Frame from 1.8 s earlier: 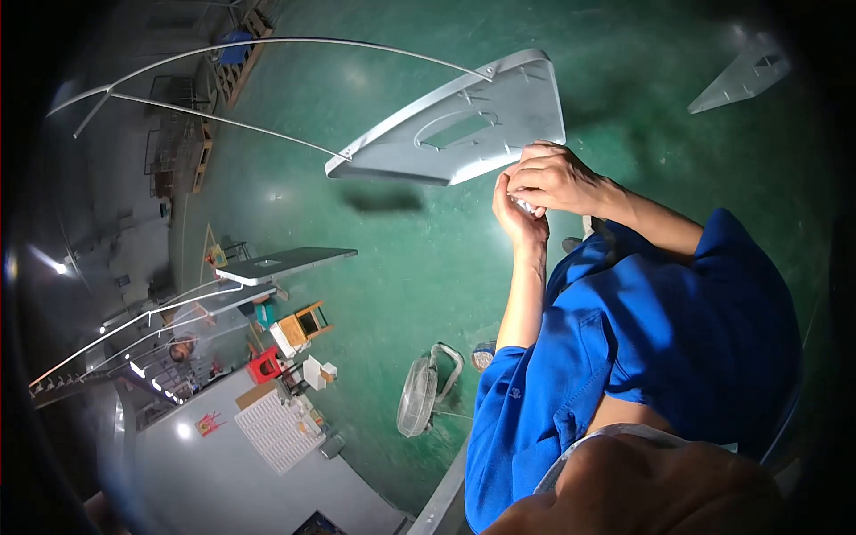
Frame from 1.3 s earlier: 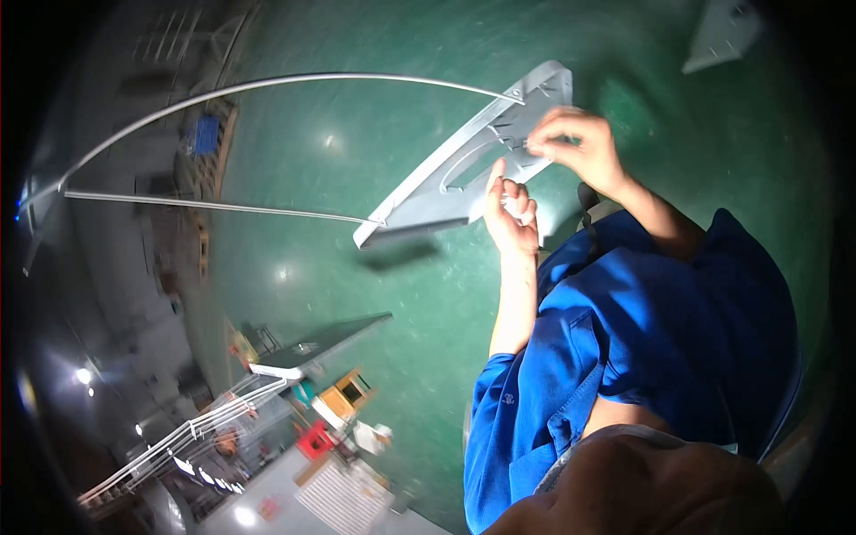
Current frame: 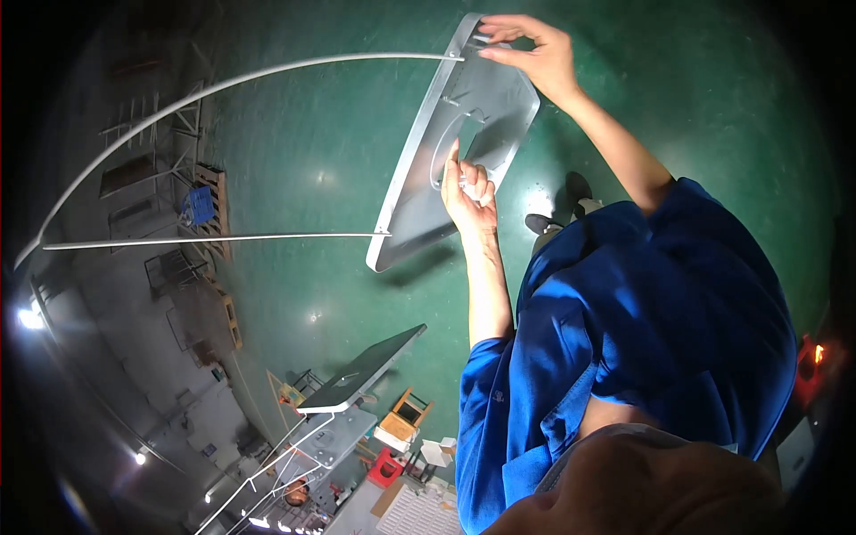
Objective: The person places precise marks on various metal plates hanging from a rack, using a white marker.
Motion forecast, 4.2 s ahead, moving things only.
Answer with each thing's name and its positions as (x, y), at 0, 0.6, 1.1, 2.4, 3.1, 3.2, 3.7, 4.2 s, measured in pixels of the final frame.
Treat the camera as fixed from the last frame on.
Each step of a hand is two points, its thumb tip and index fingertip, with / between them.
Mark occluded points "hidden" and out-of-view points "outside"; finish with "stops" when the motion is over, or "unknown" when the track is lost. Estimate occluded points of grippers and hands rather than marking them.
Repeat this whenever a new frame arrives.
grey metal plate with cutout: (452, 144) (448, 145) (453, 148) (446, 158) (442, 161) (441, 164) (437, 169) (435, 170)
handful of small white caps: (471, 189) (505, 181) (486, 176) (497, 183) (484, 180) stops
left hand: (449, 163)/(458, 142) (474, 149)/(511, 151) (467, 153)/(467, 131) (458, 161)/(477, 141) (461, 159)/(460, 141) stops
right hand: (492, 53)/(491, 34) (510, 167)/(507, 158) (503, 58)/(501, 52) (499, 175)/(496, 168) (459, 107)/(453, 99) stops

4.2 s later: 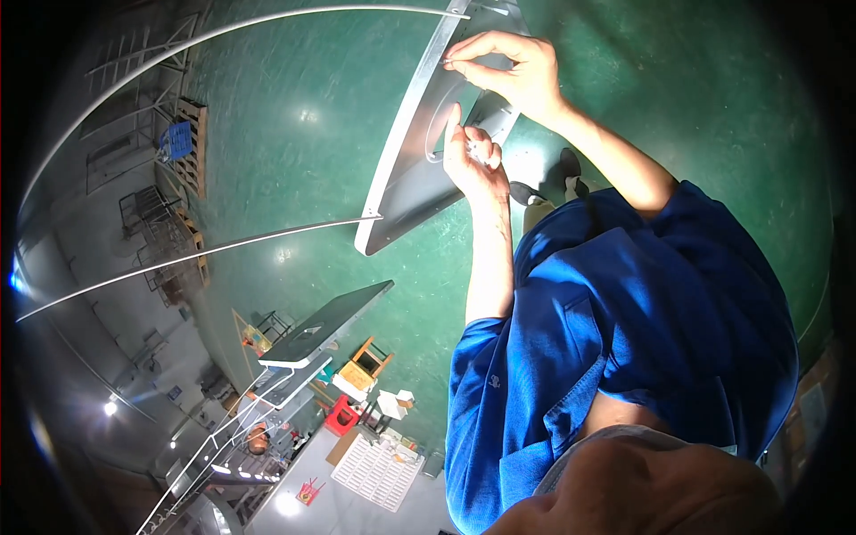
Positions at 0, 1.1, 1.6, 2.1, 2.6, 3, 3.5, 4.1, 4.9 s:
grey metal plate with cutout: (428, 131) (446, 122) (439, 132) (438, 134) (441, 131) (441, 131) (441, 131) (442, 134) (412, 130)
handful of small white caps: (479, 151) (516, 170) (484, 171) (483, 172) (488, 176) (508, 188) (505, 182) (490, 192) (465, 201)
left hand: (455, 128)/(457, 106) (508, 138)/(524, 133) (453, 141)/(461, 117) (452, 140)/(459, 116) (445, 151)/(481, 126) (474, 161)/(504, 163) (481, 153)/(500, 163) (480, 163)/(493, 167) (453, 168)/(465, 170)
right hand: (464, 67)/(460, 57) (520, 140)/(522, 133) (485, 79)/(481, 72) (482, 80)/(479, 72) (490, 148)/(489, 139) (511, 175)/(508, 167) (499, 152)/(502, 145) (489, 82)/(487, 76) (471, 170)/(460, 161)

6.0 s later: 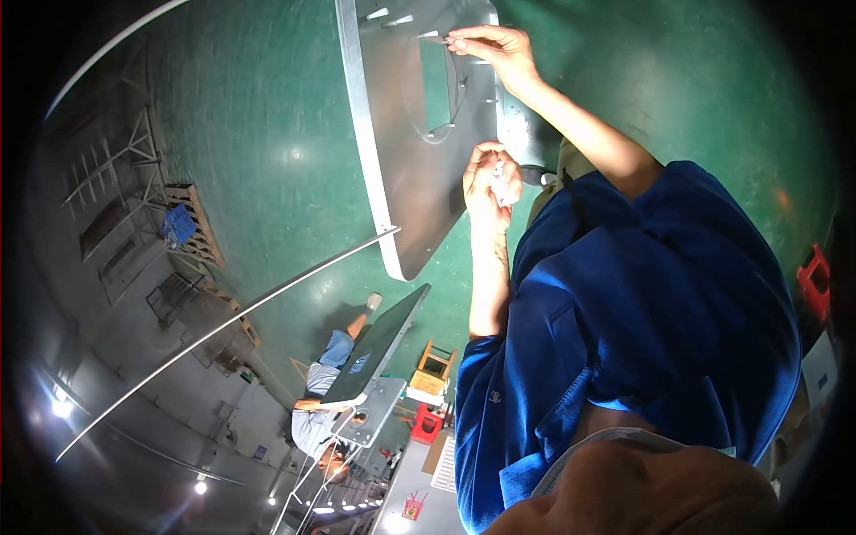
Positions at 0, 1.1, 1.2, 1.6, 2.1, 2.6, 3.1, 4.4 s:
grey metal plate with cutout: (419, 114) (373, 131) (373, 131) (405, 116) (420, 115) (402, 127) (381, 144) (401, 104)
handful of small white caps: (500, 182) (479, 207) (478, 208) (461, 224) (466, 221) (465, 234) (469, 234) hidden
left hand: (491, 153)/(502, 149) (461, 182)/(472, 167) (462, 183)/(467, 160) (436, 202)/(438, 186) (441, 199)/(440, 181) (432, 216)/(432, 193) (435, 222)/(451, 201) (427, 184)/(419, 162)
right hand: (464, 42)/(454, 32) (475, 182)/(470, 176) (473, 181)/(466, 176) (428, 102)/(422, 98) (450, 104)/(443, 98) (432, 120)/(435, 112) (464, 221)/(463, 219) (460, 79)/(456, 75)

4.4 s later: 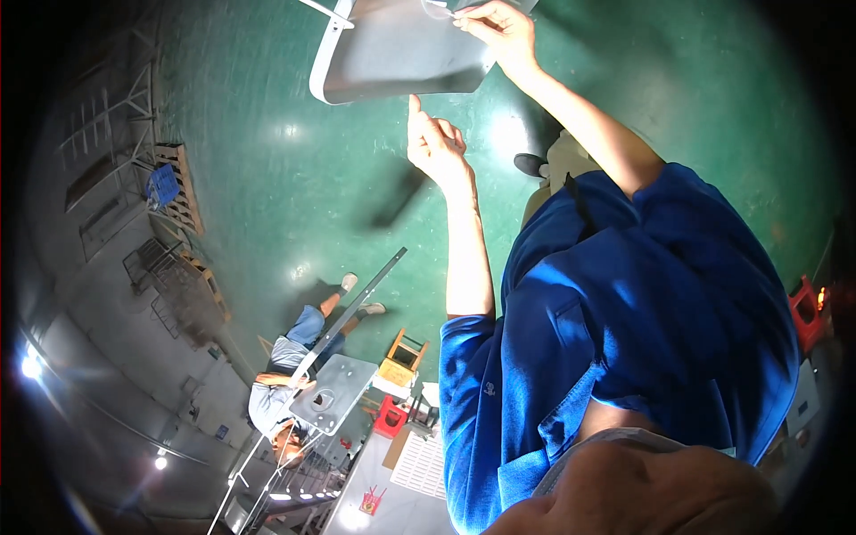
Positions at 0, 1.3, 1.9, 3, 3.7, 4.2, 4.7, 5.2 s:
grey metal plate with cutout: (408, 43) (338, 398) stops
grey metal plate with cutout: hidden (329, 361) (344, 370) (336, 340) (332, 315) (333, 319) (334, 329) (332, 327)
handful of small white caps: hidden hidden (384, 363) (358, 342) (361, 323) (360, 320) (356, 330) (357, 333)
left hand: (423, 113)/(418, 95) (394, 351)/(408, 350) (365, 356)/(363, 347) (338, 338)/(350, 318) (342, 311)/(356, 312) (344, 312)/(348, 299) (341, 321)/(351, 328) (338, 329)/(342, 310)
right hand: (472, 23)/(469, 18) (397, 355)/(392, 353) (360, 360)/(354, 365) (341, 330)/(337, 325) (357, 323)/(354, 320) (330, 306)/(327, 301) (314, 310)/(309, 305) (338, 319)/(336, 314)

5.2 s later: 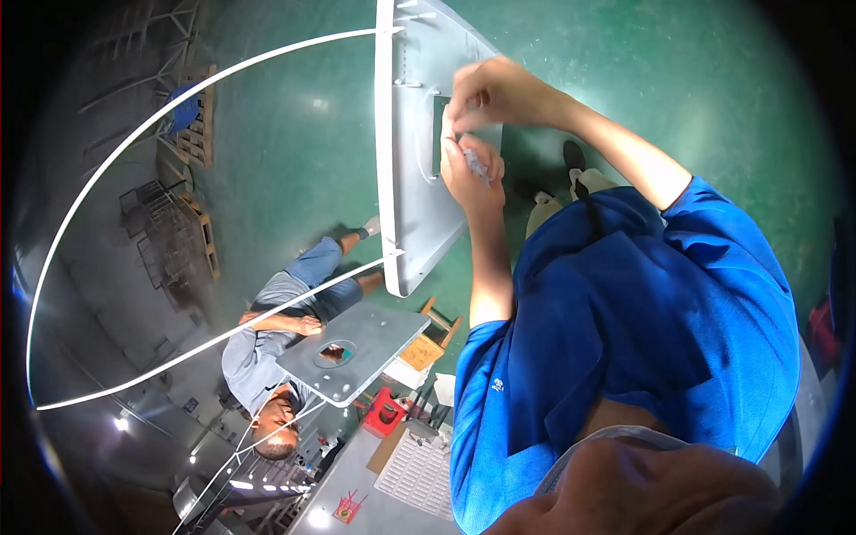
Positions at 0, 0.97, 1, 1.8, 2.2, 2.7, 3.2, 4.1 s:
grey metal plate with cutout: (425, 140) (436, 135) (438, 137) (470, 187) (470, 187) (471, 187) (462, 176) (440, 152)
handful of small white caps: (476, 163) (480, 160) (481, 162) (528, 221) (520, 216) (509, 213) (505, 204) (483, 179)
left hand: (441, 141)/(457, 111) (448, 136)/(441, 109) (449, 138)/(443, 110) (477, 194)/(524, 181) (487, 195)/(514, 172) (486, 187)/(496, 181) (476, 178)/(486, 148) (439, 158)/(449, 128)
right hand: (464, 98)/(460, 92) (433, 71)/(424, 62) (435, 73)/(426, 63) (524, 202)/(536, 199) (517, 192)/(519, 189) (498, 140)/(499, 131) (487, 132)/(492, 115) (468, 105)/(466, 98)

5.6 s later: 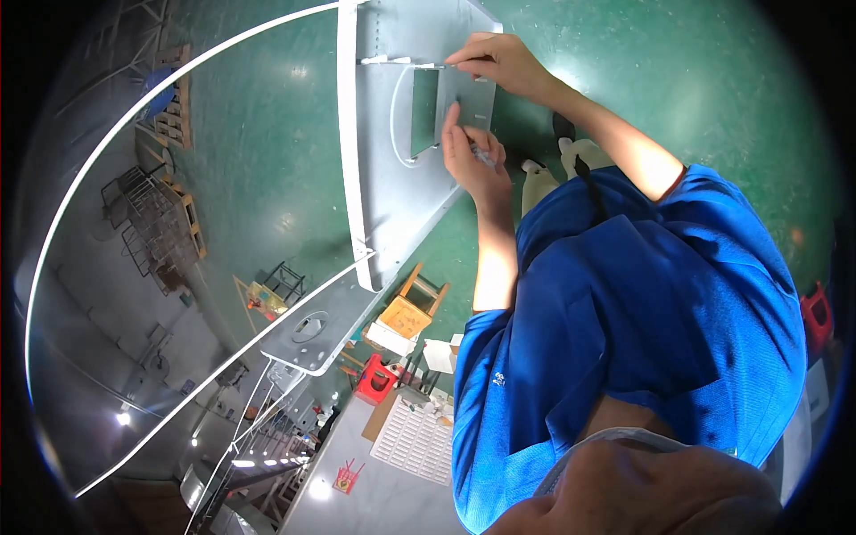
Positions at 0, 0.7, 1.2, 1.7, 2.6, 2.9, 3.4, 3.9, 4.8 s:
grey metal plate with cutout: (415, 127) (395, 117) (407, 131) (428, 148) (403, 160) (385, 157) (387, 138) (415, 135) (323, 329)
handful of small white caps: (483, 156) (459, 142) (501, 189) (476, 218) (435, 266) (436, 269) (445, 239) hidden hidden
left hand: (453, 127)/(460, 105) (419, 123)/(428, 95) (445, 169)/(474, 136) (496, 229)/(501, 219) (419, 246)/(428, 245) (414, 249)/(425, 236) (423, 224)/(428, 201) (427, 222)/(419, 201) (450, 209)/(450, 207)
right hand: (462, 68)/(455, 65) (438, 57)/(440, 60) (494, 178)/(492, 174) (458, 170)/(462, 156) (426, 172)/(431, 155) (415, 156)/(418, 144) (441, 237)/(440, 228) (468, 129)/(463, 119) (475, 95)/(476, 92)

